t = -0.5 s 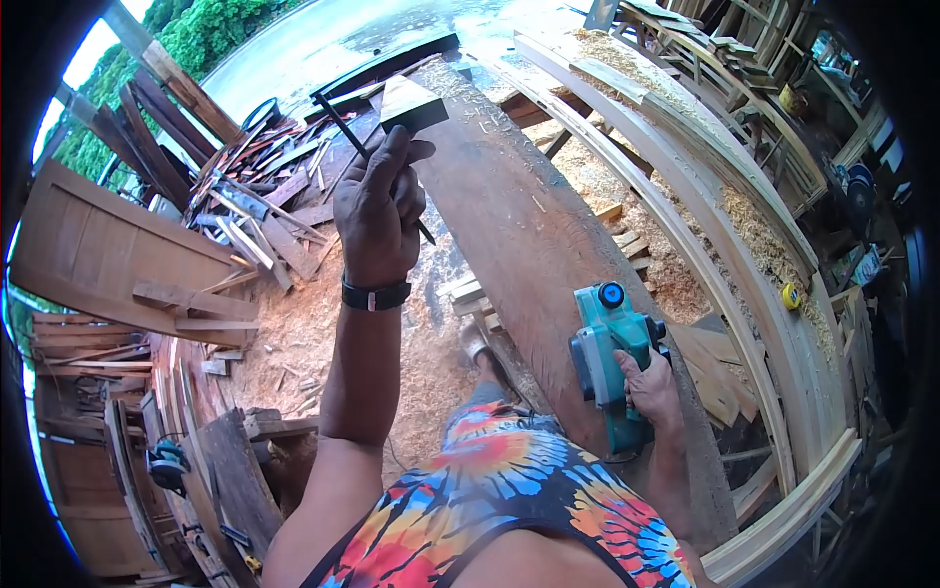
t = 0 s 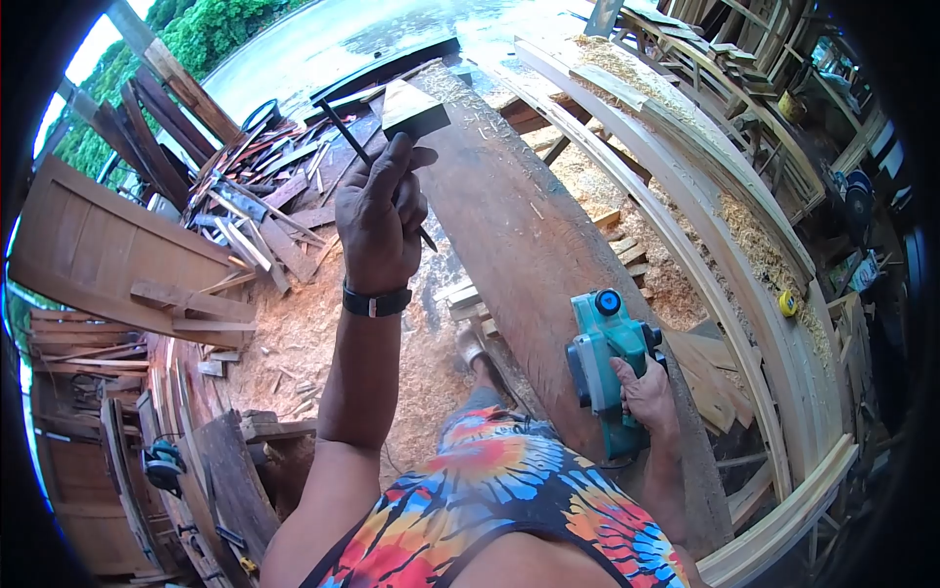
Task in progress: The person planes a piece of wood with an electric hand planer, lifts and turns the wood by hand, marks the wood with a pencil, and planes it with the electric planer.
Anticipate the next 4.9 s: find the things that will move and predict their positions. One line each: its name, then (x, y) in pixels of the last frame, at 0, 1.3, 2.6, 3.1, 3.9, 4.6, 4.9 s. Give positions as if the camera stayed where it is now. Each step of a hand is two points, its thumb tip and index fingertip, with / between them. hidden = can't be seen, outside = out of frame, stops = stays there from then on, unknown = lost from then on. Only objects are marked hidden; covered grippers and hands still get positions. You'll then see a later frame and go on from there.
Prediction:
teal electric hand planer: (611, 367) (608, 368) (515, 341) (507, 324) (485, 291) (448, 229) (432, 199)
long pale wooden board: (413, 109) (434, 103) (474, 209) stops
dark pencil: (376, 172) (394, 169) (430, 401) (416, 397) (419, 376) (442, 329) (467, 317)
black power cord: hidden hidden hidden hidden (514, 359) (515, 362) (520, 326)
left hand: (396, 139)/(423, 151) (421, 144)/(447, 154) (442, 408)/(436, 410) (426, 409)/(422, 412) (429, 380)/(430, 383) (460, 332)/(462, 333) (483, 330)/(488, 322)
right hand: (615, 358)/(620, 364) (612, 358)/(618, 369) (524, 366)/(549, 377) (515, 350)/(544, 362) (491, 308)/(521, 319) (446, 215)/(473, 236) (427, 177)/(448, 203)

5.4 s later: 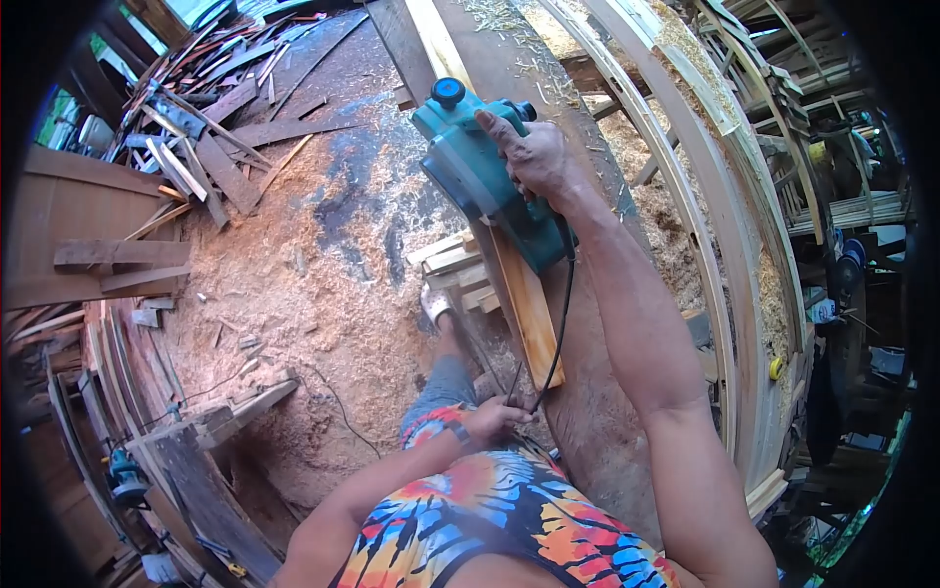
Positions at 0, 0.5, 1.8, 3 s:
teal electric hand planer: (488, 168) (477, 139) (453, 60) (421, 5)
dark pencil: (511, 391) (417, 334) (397, 205) (385, 175)
black power cord: (558, 345) (519, 303) (515, 229) (485, 153)
left hand: (528, 420)/(533, 407) (449, 342)/(440, 339) (424, 224)/(422, 221) (410, 183)/(402, 184)
right hand: (483, 117)/(496, 157) (470, 85)/(486, 127) (448, 23)/(466, 62) outside

